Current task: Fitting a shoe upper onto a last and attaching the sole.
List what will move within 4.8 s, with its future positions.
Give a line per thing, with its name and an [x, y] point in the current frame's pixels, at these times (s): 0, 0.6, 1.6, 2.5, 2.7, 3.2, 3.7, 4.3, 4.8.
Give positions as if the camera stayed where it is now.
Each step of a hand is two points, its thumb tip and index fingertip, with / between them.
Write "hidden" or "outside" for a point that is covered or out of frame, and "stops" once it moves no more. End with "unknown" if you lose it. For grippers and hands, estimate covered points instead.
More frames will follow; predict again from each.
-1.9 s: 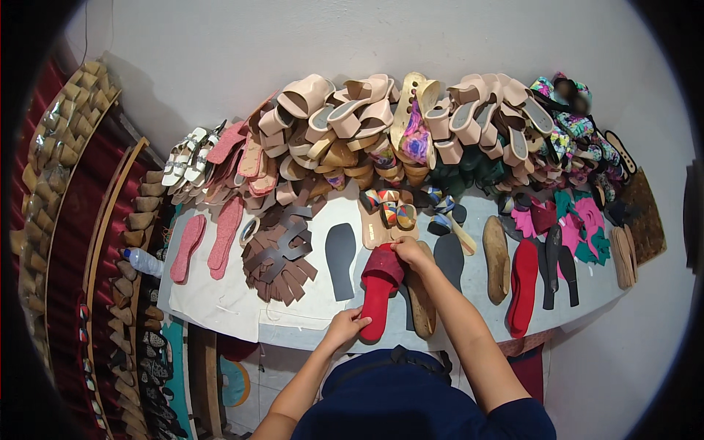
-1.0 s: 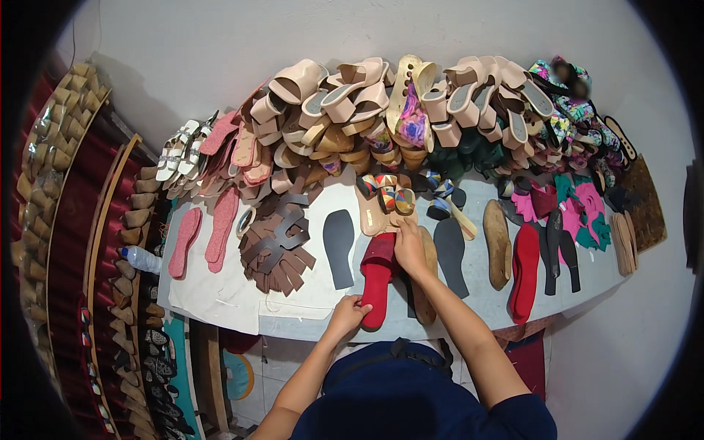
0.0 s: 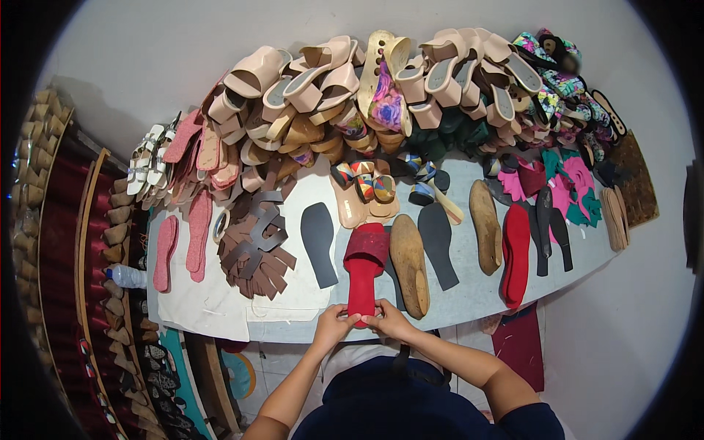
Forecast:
red slide sandal with patterned heel: [364, 274] [364, 275] [366, 276] [217, 359] [173, 386] [82, 346] [72, 313] stops
left hand: [358, 315]/[350, 308] [351, 267]/[338, 257] [372, 312]/[364, 299] [271, 365]/[265, 354] [218, 383]/[215, 372] [105, 341]/[108, 336] [78, 305]/[84, 307] [75, 308]/[83, 309] [83, 319]/[87, 324]
right hand: [363, 318]/[371, 303] [374, 274]/[375, 267] [370, 296]/[367, 285] [241, 346]/[222, 319] [190, 367]/[172, 348] [92, 328]/[85, 321] [78, 300]/[78, 301] [76, 304]/[80, 299] [77, 310]/[80, 303]

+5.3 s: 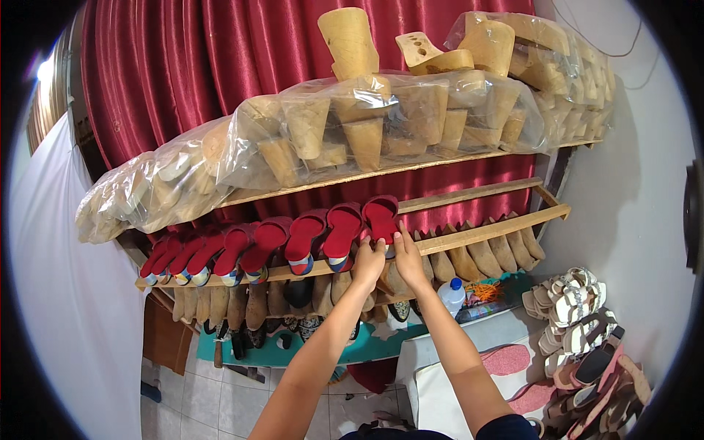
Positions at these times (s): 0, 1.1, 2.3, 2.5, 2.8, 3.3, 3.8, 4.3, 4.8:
red slide sandal with patterned heel: [382, 222] [377, 251] hidden hidden hidden hidden hidden hidden hidden
left hand: [381, 239]/[368, 236] [455, 428]/[464, 418] unknown
right hand: [398, 234]/[402, 224] [453, 430]/[466, 419] unknown

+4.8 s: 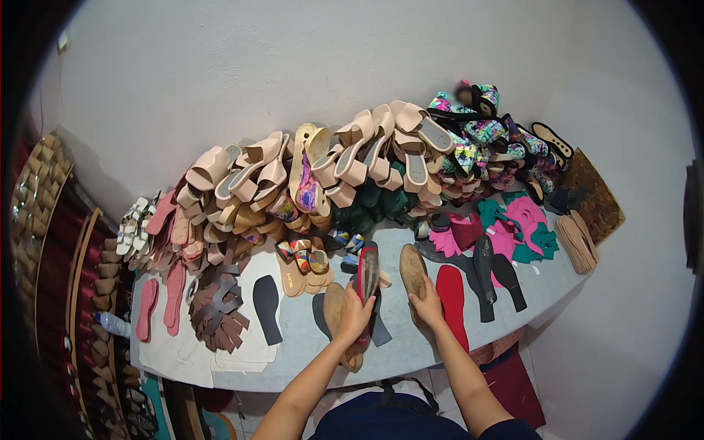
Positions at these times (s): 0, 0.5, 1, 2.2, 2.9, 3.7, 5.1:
red insole: [366, 280] [379, 289] [389, 296] [397, 282] hidden hidden hidden
wooden shoe last: [415, 280] [416, 283] [418, 290] [411, 294] [419, 305] [410, 310] [415, 313]
maroon sandal upper strap: [466, 231] [466, 231] [466, 231] [461, 230] [412, 233] [406, 270] [408, 287]
left hand: [373, 296]/[356, 287] [376, 280]/[376, 280] [390, 284]/[398, 288] [385, 276]/[421, 283] [396, 280]/[429, 286] [390, 291]/[417, 291] [406, 301]/[428, 302]
right hand: [411, 296]/[425, 274] [414, 296]/[427, 273] [420, 303]/[427, 281] [457, 231]/[458, 224] [423, 226]/[410, 212] [427, 296]/[428, 262] [414, 270]/[407, 259]

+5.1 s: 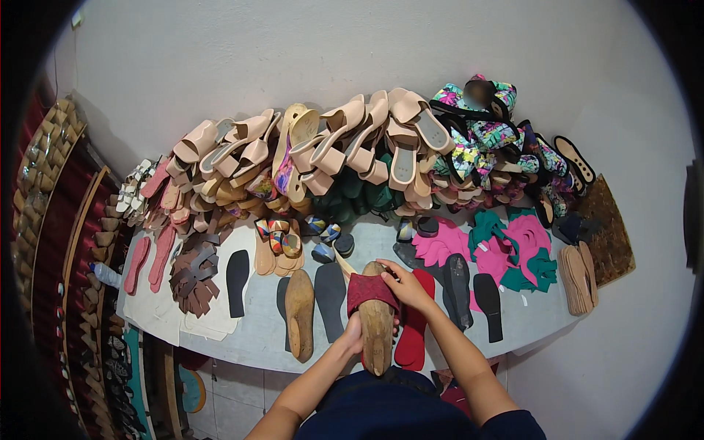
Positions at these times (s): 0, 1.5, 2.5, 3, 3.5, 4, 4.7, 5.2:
wooden shoe last: [375, 320] [372, 326] [377, 326] [381, 329] [388, 328] [392, 330] [387, 327] [385, 327]
maroon sandal upper strap: [371, 293] [366, 302] [369, 300] [372, 305] [387, 306] [392, 310] [382, 304] [381, 305]
left hand: [370, 305]/[393, 312] [362, 317]/[375, 315] [363, 313]/[372, 310] [365, 314]/[367, 306] [352, 300]/[370, 302] [370, 302]/[374, 303] [364, 296]/[364, 301] [360, 296]/[362, 297]
right hand: [383, 275]/[380, 262] [392, 298]/[386, 292] [389, 296]/[381, 293] [394, 299]/[385, 295] [400, 299]/[398, 288] [411, 290]/[403, 285] [404, 280]/[384, 286] [398, 279]/[381, 286]

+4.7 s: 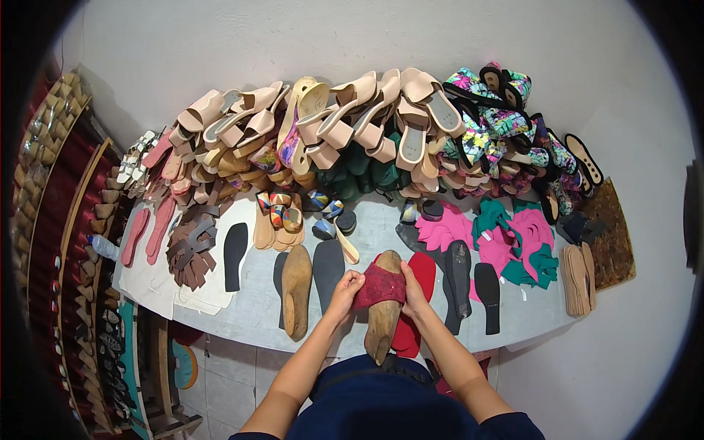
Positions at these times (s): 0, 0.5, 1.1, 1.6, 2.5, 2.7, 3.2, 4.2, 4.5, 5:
left hand: [362, 276]/[363, 281] [358, 275]/[361, 277] [359, 272]/[366, 272] [369, 271]/[376, 271] [352, 272]/[369, 271] [351, 271]/[362, 268] [359, 272]/[363, 273] [361, 269]/[367, 267] stops
right hand: [404, 262]/[384, 267] [398, 261]/[380, 267] [396, 260]/[382, 263] [406, 264]/[389, 266] [396, 283]/[390, 278] [397, 283]/[390, 278] [402, 286]/[394, 282] [397, 278]/[388, 280] stops

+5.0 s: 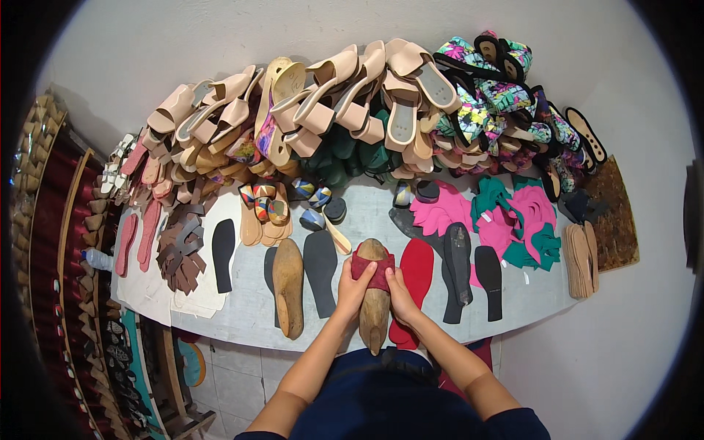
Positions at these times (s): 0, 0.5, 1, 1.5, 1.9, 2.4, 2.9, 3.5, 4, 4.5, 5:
red insole: hidden hidden hidden hidden hidden hidden hidden [347, 309] [334, 275] [332, 266] [349, 274]
wooden shoe last: [374, 298] [370, 298] [365, 297] [361, 297] [358, 297] [365, 297] [368, 296] [356, 284] [352, 280] [384, 262] [374, 249]
maroon sandal upper strap: [373, 272] [369, 274] [361, 271] [358, 271] [355, 272] [361, 271] [365, 271] [343, 254] [319, 230] [316, 225] [336, 237]
left hand: [367, 263]/[363, 254] [364, 263]/[360, 253] [352, 263]/[349, 255] [347, 262]/[344, 255] [341, 265]/[340, 257] [331, 271]/[352, 265] [342, 295]/[357, 290] [318, 255]/[360, 252] [294, 237]/[338, 232] [284, 235]/[330, 222] [317, 239]/[352, 233]
right hand: [390, 269]/[381, 269] [391, 267]/[376, 265] [387, 277]/[379, 261] [381, 294]/[378, 284] [378, 293]/[375, 284] [374, 297]/[371, 284] [374, 301]/[371, 285] [361, 272]/[357, 273] [364, 306]/[364, 265] [383, 288]/[396, 257] [368, 284]/[381, 258]

